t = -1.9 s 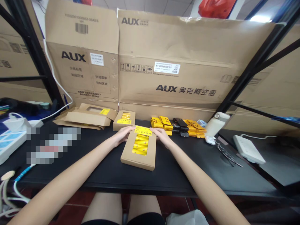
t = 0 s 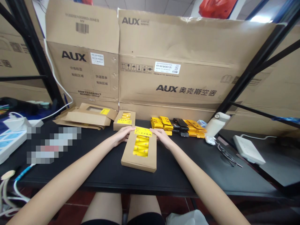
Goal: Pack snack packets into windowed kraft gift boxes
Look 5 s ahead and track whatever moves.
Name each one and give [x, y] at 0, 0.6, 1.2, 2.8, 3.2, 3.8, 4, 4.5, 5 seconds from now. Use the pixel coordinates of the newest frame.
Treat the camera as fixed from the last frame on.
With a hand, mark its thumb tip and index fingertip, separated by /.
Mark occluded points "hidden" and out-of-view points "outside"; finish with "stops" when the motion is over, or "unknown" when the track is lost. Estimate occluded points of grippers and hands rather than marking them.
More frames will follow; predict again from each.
right hand: [150, 129]/[151, 135] [150, 129]/[151, 134] [150, 129]/[151, 135] [149, 129]/[146, 131] [151, 128]/[148, 128] [151, 128]/[147, 129] [150, 128]/[147, 129] [149, 130]/[146, 133] [149, 130]/[146, 132]

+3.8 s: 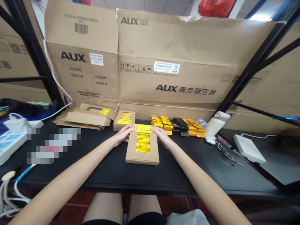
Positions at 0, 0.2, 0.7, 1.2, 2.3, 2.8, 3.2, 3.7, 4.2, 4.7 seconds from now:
windowed kraft box filled with yellow packets: [143, 144] [143, 144] [142, 147] [142, 147] [141, 149] [143, 149] [144, 137] [148, 123] [143, 128] [143, 132]
left hand: [136, 128]/[137, 129] [136, 128]/[136, 129] [136, 128]/[140, 131] [136, 128]/[139, 131] [137, 127]/[140, 131] [137, 127]/[140, 131] [134, 124]/[142, 130] [134, 127]/[136, 125] [130, 124]/[133, 121] [130, 124]/[133, 120]
right hand: [150, 128]/[147, 129] [150, 128]/[147, 129] [149, 130]/[146, 132] [149, 130]/[146, 132] [149, 130]/[145, 133] [150, 131]/[145, 132] [156, 123]/[152, 123] [167, 117]/[161, 116] [155, 123]/[153, 122] [150, 129]/[149, 124]

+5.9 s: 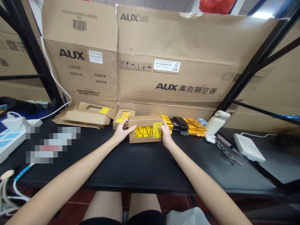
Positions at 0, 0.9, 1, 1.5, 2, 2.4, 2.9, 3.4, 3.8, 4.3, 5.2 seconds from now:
left hand: [136, 126]/[134, 120] [139, 130]/[137, 123] [139, 129]/[137, 123] [138, 129]/[136, 122] [137, 128]/[135, 122] [138, 132]/[135, 121] [138, 131]/[134, 122] [136, 128]/[134, 121] [136, 127]/[134, 121] [137, 129]/[134, 121] [136, 129]/[134, 121]
right hand: [159, 126]/[158, 122] [153, 124]/[154, 117] [152, 124]/[153, 118] [147, 130]/[151, 121] [147, 130]/[150, 122] [145, 134]/[151, 120] [146, 133]/[152, 120] stops

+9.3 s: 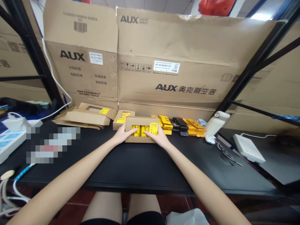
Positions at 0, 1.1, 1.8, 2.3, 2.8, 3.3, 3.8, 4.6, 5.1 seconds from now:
left hand: [136, 129]/[135, 122] [137, 130]/[135, 122] [138, 131]/[134, 122] [137, 131]/[134, 122] [137, 131]/[134, 122] [138, 135]/[135, 122] [137, 131]/[135, 122] [137, 133]/[134, 121] [138, 136]/[134, 121]

